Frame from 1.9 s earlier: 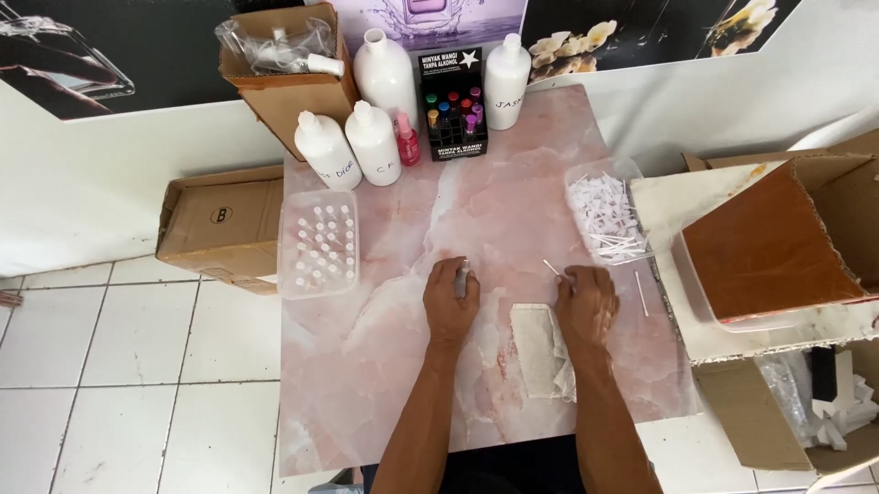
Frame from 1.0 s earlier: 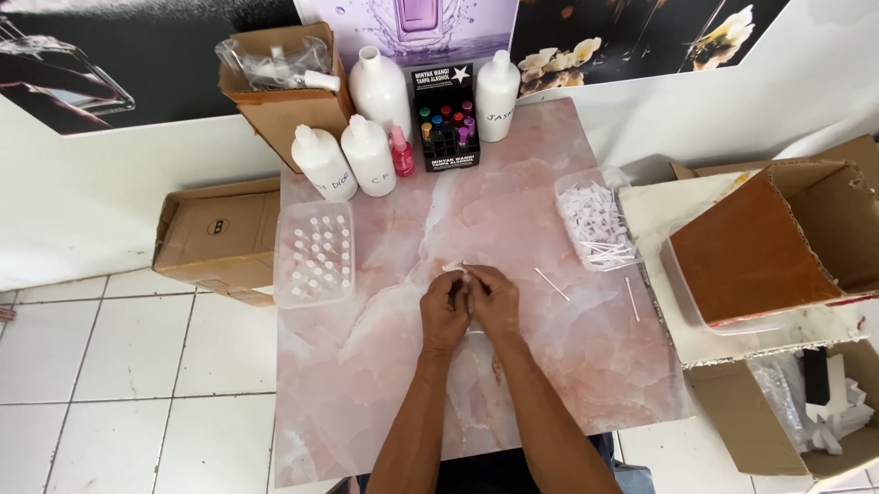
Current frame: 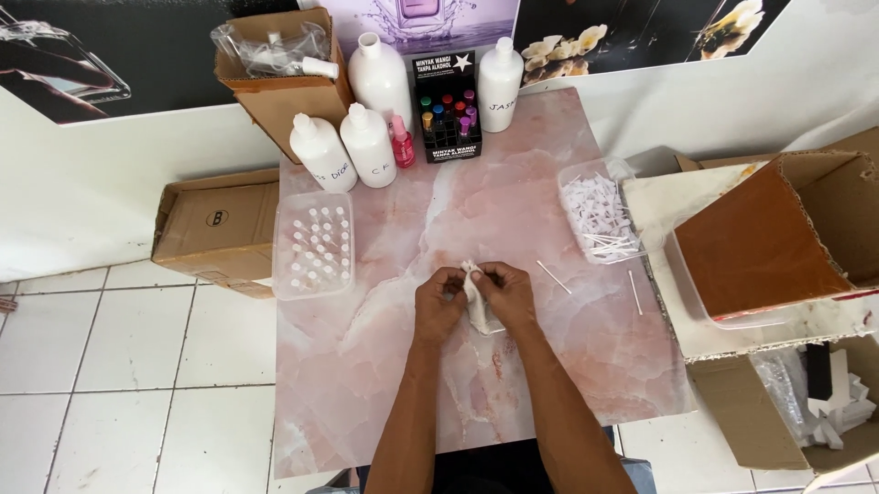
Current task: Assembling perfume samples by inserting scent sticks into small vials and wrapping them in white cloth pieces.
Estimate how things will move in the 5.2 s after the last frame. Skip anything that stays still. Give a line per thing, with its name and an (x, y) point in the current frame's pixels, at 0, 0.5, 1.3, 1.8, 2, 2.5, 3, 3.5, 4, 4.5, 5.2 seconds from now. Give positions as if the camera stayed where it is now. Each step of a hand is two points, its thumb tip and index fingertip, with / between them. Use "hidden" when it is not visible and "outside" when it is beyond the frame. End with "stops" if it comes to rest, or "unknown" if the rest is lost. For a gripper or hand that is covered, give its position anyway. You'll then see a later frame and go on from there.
white cloth: (478, 302) (462, 290) (467, 294) (475, 299) (475, 301) (462, 285) (473, 289) (473, 283) (485, 284) (459, 282) (473, 288)
left hand: (470, 287)/(467, 276) (453, 281)/(457, 261) (466, 284)/(465, 274) (466, 286)/(466, 276) (469, 289)/(466, 277) (458, 282)/(458, 265) (458, 277)/(458, 270) (454, 277)/(454, 268) (451, 279)/(452, 271) (450, 278)/(455, 270) (450, 275)/(458, 278)
right hand: (470, 273)/(471, 269) (469, 286)/(460, 267) (471, 283)/(466, 275) (476, 279)/(470, 274) (475, 278)/(468, 275) (461, 291)/(460, 269) (458, 294)/(468, 270) (505, 268)/(495, 266) (503, 268)/(496, 268) (465, 288)/(457, 274) (455, 292)/(460, 275)

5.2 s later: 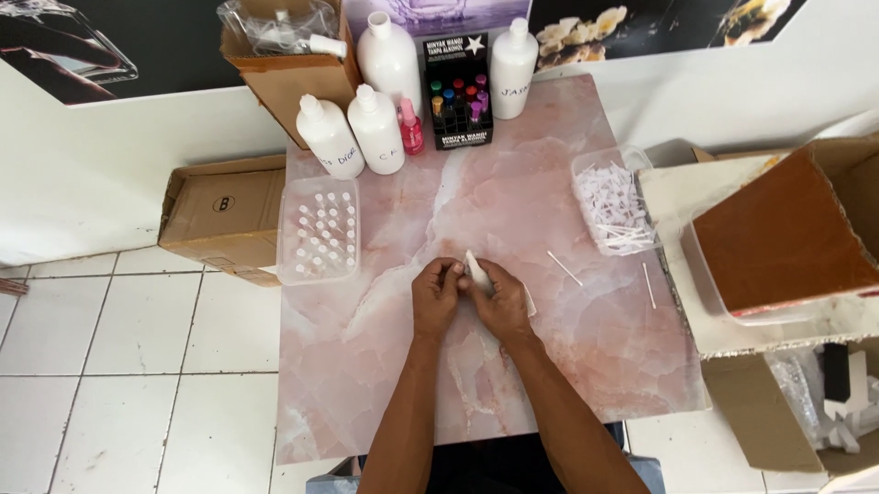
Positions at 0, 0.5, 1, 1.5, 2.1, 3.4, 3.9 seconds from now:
white cloth: (479, 277) (474, 264) (475, 273) (507, 253) (480, 282) (479, 291) (482, 294)
left hand: (456, 264)/(464, 267) (463, 266)/(463, 259) (443, 260)/(447, 257) (462, 263)/(458, 258) (465, 261)/(480, 258) (473, 272)/(462, 251) (476, 269)/(478, 266)
right hand: (461, 280)/(466, 263) (473, 275)/(470, 255) (467, 270)/(471, 274) (522, 241)/(512, 253) (481, 275)/(480, 263) stops

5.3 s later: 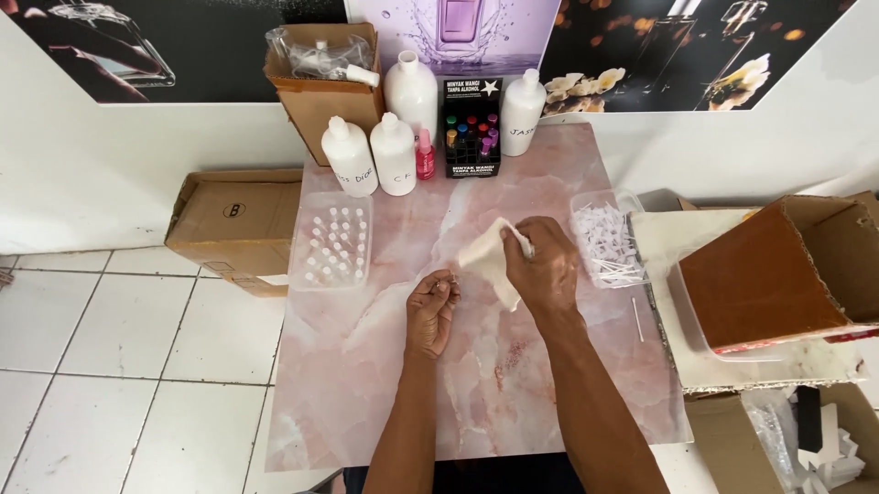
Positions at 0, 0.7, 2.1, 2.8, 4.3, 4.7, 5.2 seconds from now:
white cloth: (492, 259) (478, 282) stops
small clear glass vial: (452, 280) (467, 287) hidden hidden (464, 299) (457, 298) (468, 299)
left hand: (447, 283)/(446, 273) (468, 289)/(465, 278) (480, 297)/(480, 284) (470, 282)/(478, 298) (478, 300)/(473, 283) (470, 294)/(455, 281) (474, 294)/(471, 288)
right hand: (507, 230)/(515, 236) (477, 296)/(478, 286) (490, 293)/(485, 280) (491, 302)/(485, 289) (486, 293)/(479, 295) (472, 310)/(474, 289) (480, 308)/(478, 289)

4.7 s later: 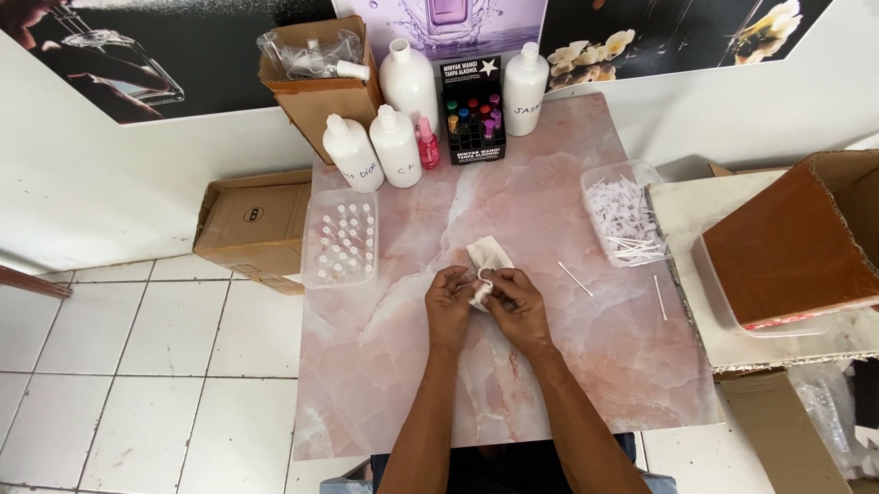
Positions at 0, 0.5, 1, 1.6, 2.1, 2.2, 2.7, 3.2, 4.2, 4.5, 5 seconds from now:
white cloth: (488, 268) (488, 266) (487, 277) (486, 274) (487, 290) (487, 287) (491, 279) stops
small clear glass vial: (467, 285) (477, 285) hidden hidden hidden hidden (487, 282) (484, 286) (481, 288) (482, 287) (466, 281)
left hand: (479, 281)/(464, 269) (482, 280)/(479, 274) (483, 284)/(488, 283) (477, 275)/(485, 291) (478, 276)/(487, 292) (477, 280)/(485, 291) (478, 283)/(483, 278) (482, 285)/(482, 279) (479, 288)/(486, 286) (471, 281)/(485, 287) (461, 281)/(456, 277)
right hand: (482, 296)/(481, 275) (489, 294)/(486, 275) (494, 288)/(485, 279) (489, 294)/(483, 276) (486, 295)/(490, 278) (487, 297)/(492, 279) (493, 295)/(496, 283) (490, 291)/(495, 291) (494, 288)/(493, 292) (488, 295)/(488, 284) (493, 284)/(499, 285)

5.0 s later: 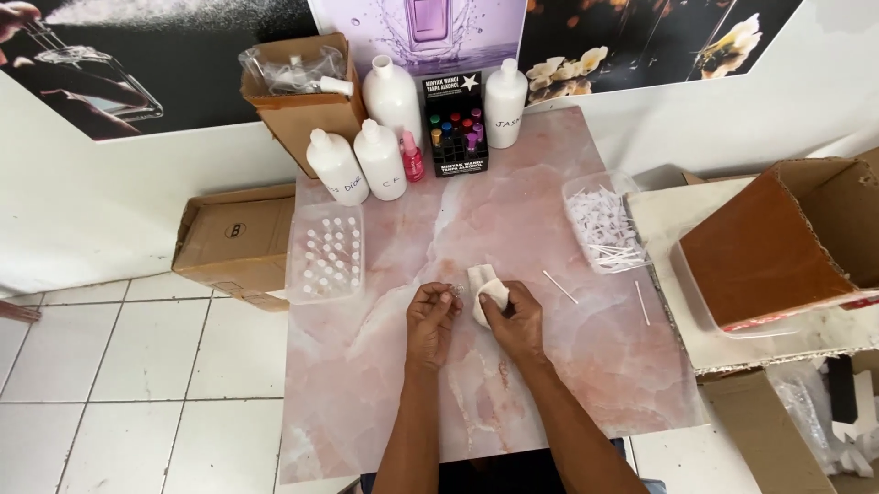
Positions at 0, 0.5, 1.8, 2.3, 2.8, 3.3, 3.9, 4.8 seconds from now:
white cloth: (486, 291) (479, 257) (478, 297) (479, 301) (480, 308) (476, 306) (482, 318) (481, 327)
small clear glass vial: (455, 292) (455, 292) (467, 295) (471, 295) (470, 295) (476, 300) (469, 296) (476, 296)
left hand: (450, 292)/(445, 288) (453, 295)/(445, 289) (472, 301)/(463, 284) (473, 300)/(466, 288) (470, 300)/(469, 290) (472, 303)/(472, 296) (471, 303)/(467, 287) (473, 302)/(474, 295)
right hand: (482, 295)/(488, 295) (477, 255)/(488, 265) (478, 306)/(478, 297) (476, 306)/(482, 298) (479, 303)/(476, 293) (473, 314)/(472, 289) (475, 306)/(480, 302) (479, 310)/(480, 303)

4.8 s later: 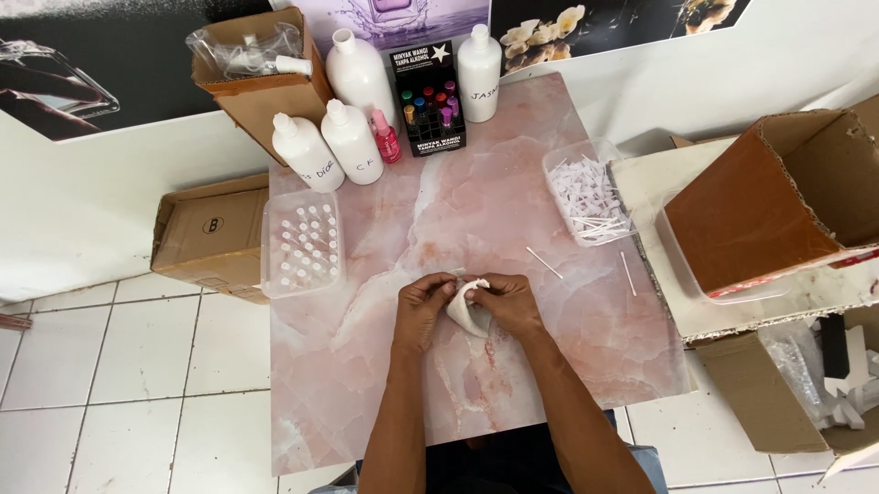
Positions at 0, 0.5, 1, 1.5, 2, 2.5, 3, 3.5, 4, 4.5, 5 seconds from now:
white cloth: (466, 307) (466, 311) (466, 305) (466, 306) (468, 311) (468, 314) (465, 313) (467, 317) (463, 319) (460, 318) (474, 288)
small clear glass vial: (459, 276) (457, 277) (457, 273) (458, 277) (457, 279) (460, 280) (456, 282) (456, 286) (459, 283) (454, 278) (427, 272)
left hand: (456, 282)/(456, 275) (457, 288)/(456, 276) (460, 284)/(456, 278) (457, 286)/(455, 280) (456, 287)/(454, 281) (463, 287)/(455, 271) (459, 286)/(458, 276) (452, 283)/(453, 274) (458, 283)/(452, 275) (458, 283)/(453, 269) (429, 278)/(421, 268)
right hand: (463, 289)/(463, 283) (457, 297)/(460, 281) (461, 290)/(466, 282) (463, 290)/(468, 280) (469, 296)/(469, 280) (459, 293)/(468, 285) (456, 292)/(462, 290) (462, 300)/(465, 287) (458, 297)/(462, 274) (456, 291)/(455, 275) (476, 252)/(483, 266)

